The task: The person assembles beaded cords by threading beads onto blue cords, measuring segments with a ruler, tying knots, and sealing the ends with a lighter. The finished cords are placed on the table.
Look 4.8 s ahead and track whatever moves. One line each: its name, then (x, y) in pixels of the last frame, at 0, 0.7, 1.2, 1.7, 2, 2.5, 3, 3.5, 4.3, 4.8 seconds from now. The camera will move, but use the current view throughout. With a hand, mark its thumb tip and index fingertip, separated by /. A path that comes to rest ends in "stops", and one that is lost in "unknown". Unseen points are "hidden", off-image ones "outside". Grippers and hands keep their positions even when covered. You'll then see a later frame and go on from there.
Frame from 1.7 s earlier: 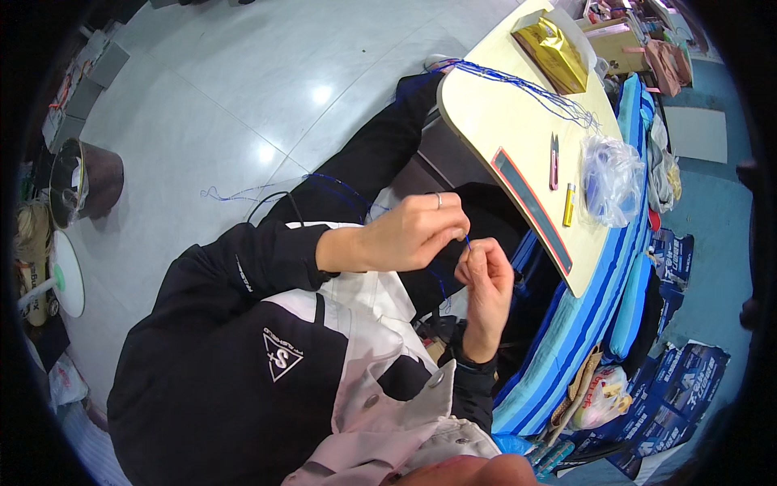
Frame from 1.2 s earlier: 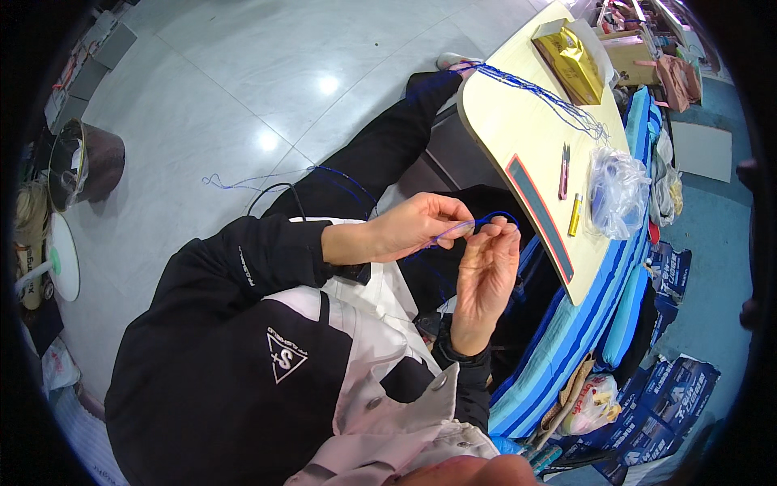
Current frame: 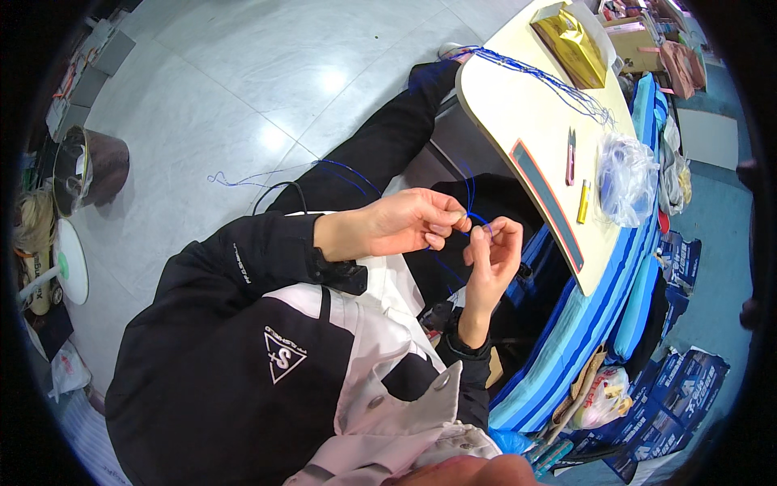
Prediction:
blue beaded cord: (474, 217) (459, 235) (461, 244) (464, 246) (469, 245) (470, 237) (474, 233) (471, 211) (469, 227) (456, 205)
left hand: (457, 214)/(459, 221) (446, 227)/(447, 236) (447, 242)/(451, 248) (450, 239)/(452, 249) (449, 234)/(443, 241) (463, 232)/(459, 245) (464, 230)/(458, 242) (458, 226)/(459, 235) (449, 213)/(447, 211) (441, 198)/(440, 201)
right hand: (478, 228)/(490, 225) (461, 258)/(452, 252) (451, 257)/(462, 247) (529, 246)/(465, 237) (548, 244)/(493, 237) (556, 192)/(500, 198) (562, 197)/(511, 189) (553, 202)/(512, 181) (571, 370)/(510, 346) (518, 264)/(526, 241)

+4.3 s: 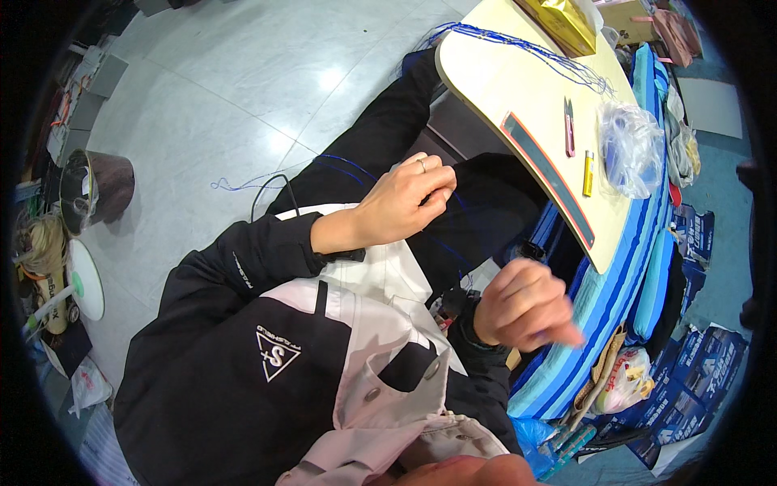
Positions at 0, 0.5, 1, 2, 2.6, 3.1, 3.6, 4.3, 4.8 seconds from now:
blue beaded cord: (461, 204) (446, 183) (442, 184) (427, 187) (474, 185) (447, 154) (378, 165) (510, 219) (535, 279)
left hand: (443, 193)/(441, 191) (433, 179)/(433, 182) (429, 197)/(435, 191) (403, 175)/(409, 169) (164, 1)/outside unknown
right hand: (580, 352)/(511, 327) (514, 238)/(522, 213) (447, 192)/(443, 185) (465, 210)/(464, 214) (568, 293)/(559, 297) (609, 343)/(601, 346) (532, 254)/(533, 236) (642, 130)/(623, 127) (640, 255)/(629, 267)

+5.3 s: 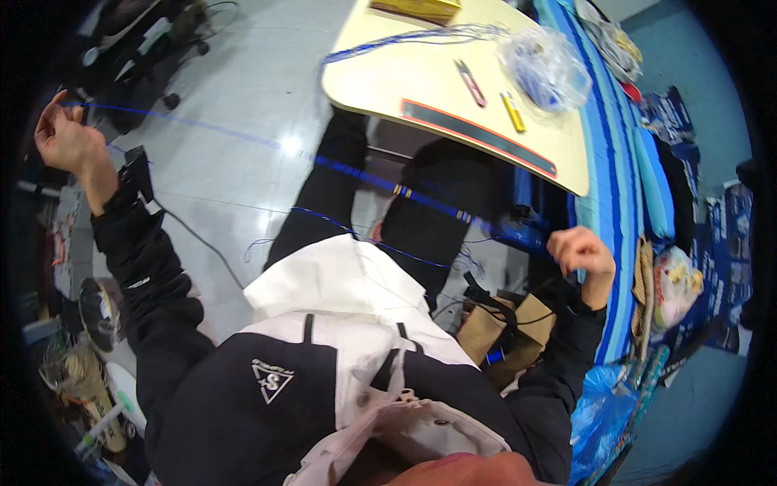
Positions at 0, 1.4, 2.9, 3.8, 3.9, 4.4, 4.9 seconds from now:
blue beaded cord: (364, 177) (440, 176) (414, 136) (419, 128) (419, 128) (429, 129) (444, 127)
left hand: (51, 106)/(56, 99) (229, 54)/(231, 57) (383, 124)/(380, 129) (389, 114)/(386, 110) (388, 114)/(384, 111) (389, 108)/(385, 108) (381, 108)/(380, 108)
right hand: (566, 267)/(565, 270) outside (505, 149)/(510, 155) (504, 152)/(510, 154) (508, 155)/(514, 156) (513, 157)/(521, 162) (523, 157)/(527, 160)

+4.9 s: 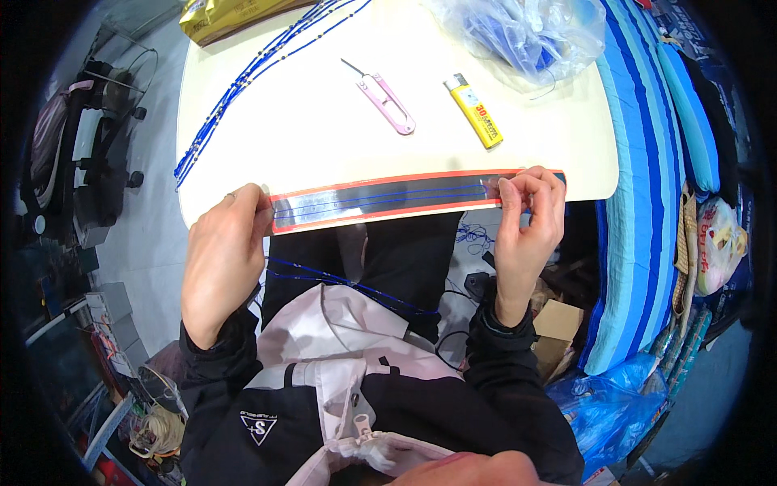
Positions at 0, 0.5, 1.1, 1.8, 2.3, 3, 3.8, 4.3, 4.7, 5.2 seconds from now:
blue beaded cord: (352, 202) (348, 203) (319, 205) (318, 204) (298, 248) (291, 314) (281, 297) (278, 309) (316, 330) (315, 337)
left hand: (258, 214)/(258, 212) (260, 212)/(255, 212) (257, 211)/(255, 213) (262, 213)/(256, 214) (276, 250)/(277, 249) (273, 321)/(272, 318) (289, 305)/(293, 302) (278, 318)/(284, 319) (303, 338)/(314, 339) (297, 343)/(309, 345)
right hand: (505, 183)/(513, 188) (337, 280)/(339, 244) (300, 315)/(298, 312) (298, 324)/(290, 316) (311, 255)/(304, 235) (307, 309)/(308, 312) (304, 299)/(294, 305) (300, 332)/(303, 320) (325, 314)/(308, 317) (335, 344)/(325, 344)

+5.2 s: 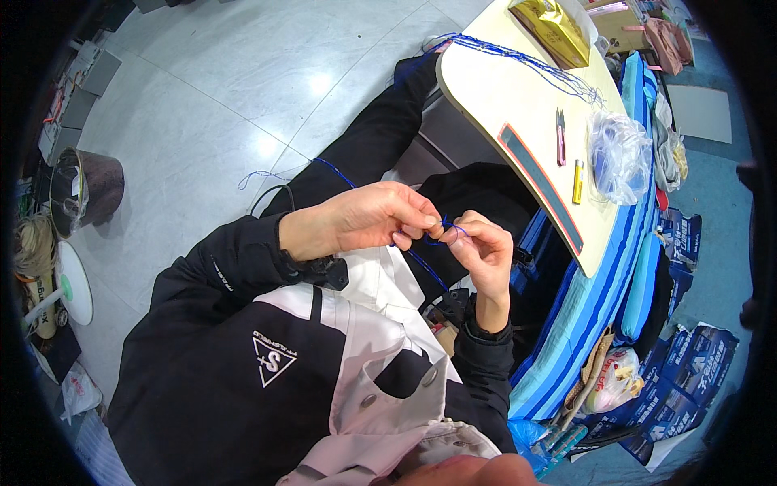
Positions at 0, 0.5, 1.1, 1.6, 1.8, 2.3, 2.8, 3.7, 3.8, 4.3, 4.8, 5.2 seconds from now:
blue beaded cord: (448, 225) (459, 227) (474, 229) (477, 221) (476, 222) (471, 219) (471, 211) (445, 239) (437, 246) (458, 216) (434, 220) (441, 216)
left hand: (431, 218)/(436, 228) (441, 218)/(446, 225) (450, 225)/(449, 232) (457, 227)/(456, 236) (459, 226)/(456, 237) (457, 223)/(454, 234) (451, 220)/(451, 227) (441, 207)/(435, 207) (437, 205)/(431, 206) (433, 213)/(439, 205) (428, 203)/(432, 203) (431, 205)/(431, 207)
right hand: (451, 242)/(445, 237) (512, 229)/(458, 228) (580, 214)/(511, 203) (579, 177)/(526, 174) (573, 178)/(520, 171) (563, 176)/(512, 170) (565, 184)/(519, 183) (521, 394)/(467, 370) (504, 402)/(455, 369) (594, 281)/(574, 278) (440, 222)/(439, 219) (545, 184)/(554, 178)

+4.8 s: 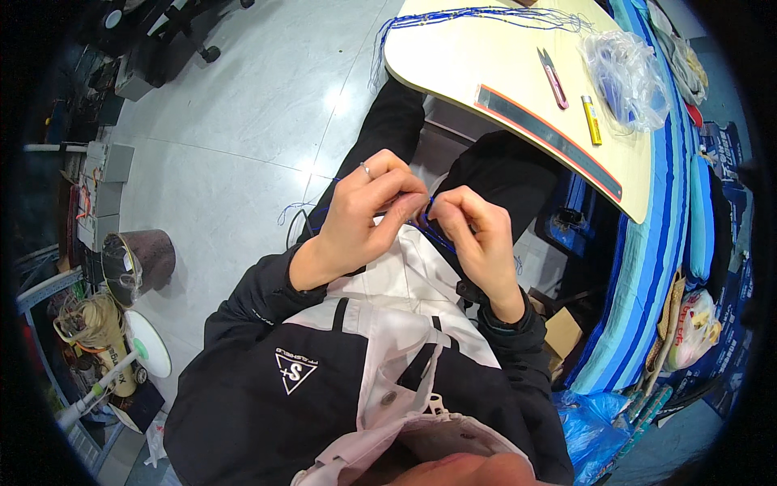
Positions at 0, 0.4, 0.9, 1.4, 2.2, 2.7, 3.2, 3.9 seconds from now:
blue beaded cord: (427, 211) (432, 206) (418, 198) (400, 195) (405, 204) (406, 208) (414, 204) (415, 193)
pink thread snips: (554, 79) (554, 79) (568, 96) (443, 227) (422, 231) (423, 230) (436, 227) (544, 80)
left hand: (414, 197)/(417, 196) (418, 198)/(419, 200) (406, 194)/(416, 199) (390, 193)/(401, 191) (395, 202)/(400, 197) (396, 206)/(404, 200) (406, 206)/(409, 205) (404, 196)/(409, 200)
right hand: (437, 212)/(436, 208) (545, 135)/(554, 125) (567, 111)/(552, 104) (464, 226)/(425, 236) (440, 233)/(422, 252) (440, 236)/(423, 250) (451, 231)/(431, 242) (596, 110)/(615, 113)

